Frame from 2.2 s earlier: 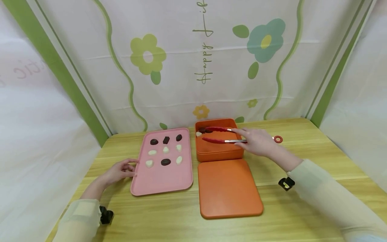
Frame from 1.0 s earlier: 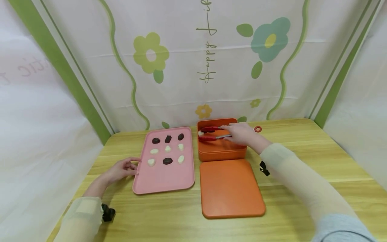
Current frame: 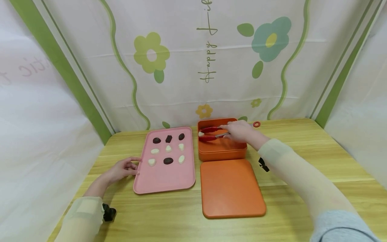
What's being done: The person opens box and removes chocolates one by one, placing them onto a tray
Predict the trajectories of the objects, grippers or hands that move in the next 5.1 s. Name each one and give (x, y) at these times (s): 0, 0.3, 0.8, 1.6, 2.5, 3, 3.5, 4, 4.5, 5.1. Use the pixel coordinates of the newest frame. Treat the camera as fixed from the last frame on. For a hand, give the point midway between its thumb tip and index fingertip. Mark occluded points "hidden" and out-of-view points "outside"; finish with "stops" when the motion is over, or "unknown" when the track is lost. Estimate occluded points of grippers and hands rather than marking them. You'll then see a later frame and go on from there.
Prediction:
red-tipped metal tongs: (223, 132) (223, 133) (225, 134) (240, 133) (236, 145) (221, 151) (207, 156) (191, 163) (179, 167) (176, 168)
white heart-shaped chocolate: (201, 134) (201, 135) (202, 135) (212, 129) (201, 141) (188, 151) (174, 160) (161, 172) (151, 177) (149, 178)
right hand: (222, 134) (222, 134) (224, 135) (240, 135) (236, 149) (221, 155) (207, 160) (189, 166) (177, 170) (173, 172)

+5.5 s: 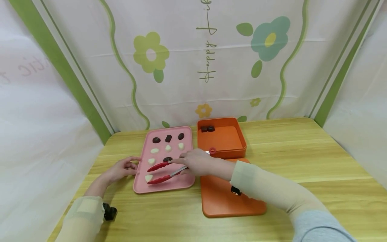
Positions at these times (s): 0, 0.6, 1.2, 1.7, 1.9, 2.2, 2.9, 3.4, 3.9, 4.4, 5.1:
red-tipped metal tongs: (177, 166) (195, 160) (219, 147) (233, 133) (237, 131) (237, 129) (234, 128) (232, 129) (232, 130) (232, 130) (236, 129)
right hand: (175, 170) (194, 162) (218, 149) (234, 136) (237, 133) (237, 131) (234, 130) (231, 130) (231, 132) (232, 132) (236, 131)

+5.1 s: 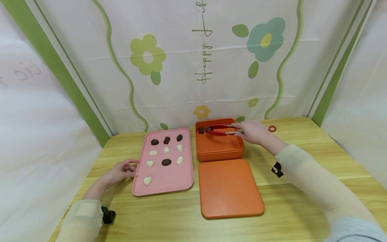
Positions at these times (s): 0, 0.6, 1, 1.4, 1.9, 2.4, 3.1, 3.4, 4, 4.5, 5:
red-tipped metal tongs: (233, 130) (237, 133) (239, 133) (237, 136) (226, 143) (214, 150) (201, 161) (197, 164) (192, 166) (192, 167) (202, 163)
oval dark chocolate: (209, 129) (210, 131) (210, 131) (205, 134) (192, 143) (181, 153) (170, 168) (167, 173) (165, 176) stops
right hand: (233, 131) (238, 134) (240, 136) (237, 139) (226, 146) (213, 153) (200, 164) (195, 168) (191, 169) (190, 170) (201, 165)

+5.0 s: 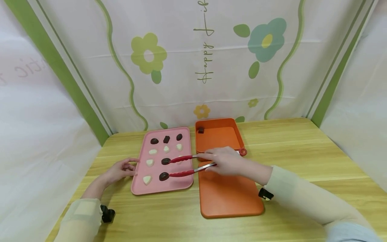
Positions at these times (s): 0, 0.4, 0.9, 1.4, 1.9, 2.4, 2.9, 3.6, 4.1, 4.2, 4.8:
red-tipped metal tongs: (203, 162) (211, 157) (221, 145) (228, 134) (226, 130) (223, 129) (222, 129) (222, 130) (228, 128) (228, 128) (229, 133)
right hand: (201, 165) (211, 161) (220, 148) (229, 136) (226, 132) (223, 130) (222, 130) (222, 131) (229, 130) (229, 130) (230, 136)

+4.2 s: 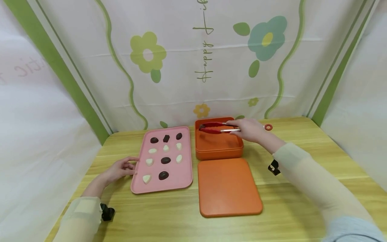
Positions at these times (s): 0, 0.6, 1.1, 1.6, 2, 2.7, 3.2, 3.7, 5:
red-tipped metal tongs: (228, 128) (229, 133) (227, 143) (220, 156) (215, 161) (210, 164) (210, 164) (222, 160) (270, 149)
square dark chocolate: (202, 127) (197, 132) (193, 144) (187, 160) (183, 167) (181, 172) stops
right hand: (229, 129) (229, 135) (228, 146) (222, 160) (215, 165) (210, 168) (209, 167) (222, 163) (266, 149)

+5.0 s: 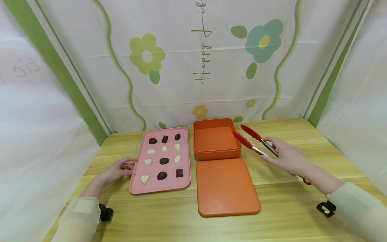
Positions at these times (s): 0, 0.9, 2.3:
right hand: (263, 149) (272, 145) (270, 151)

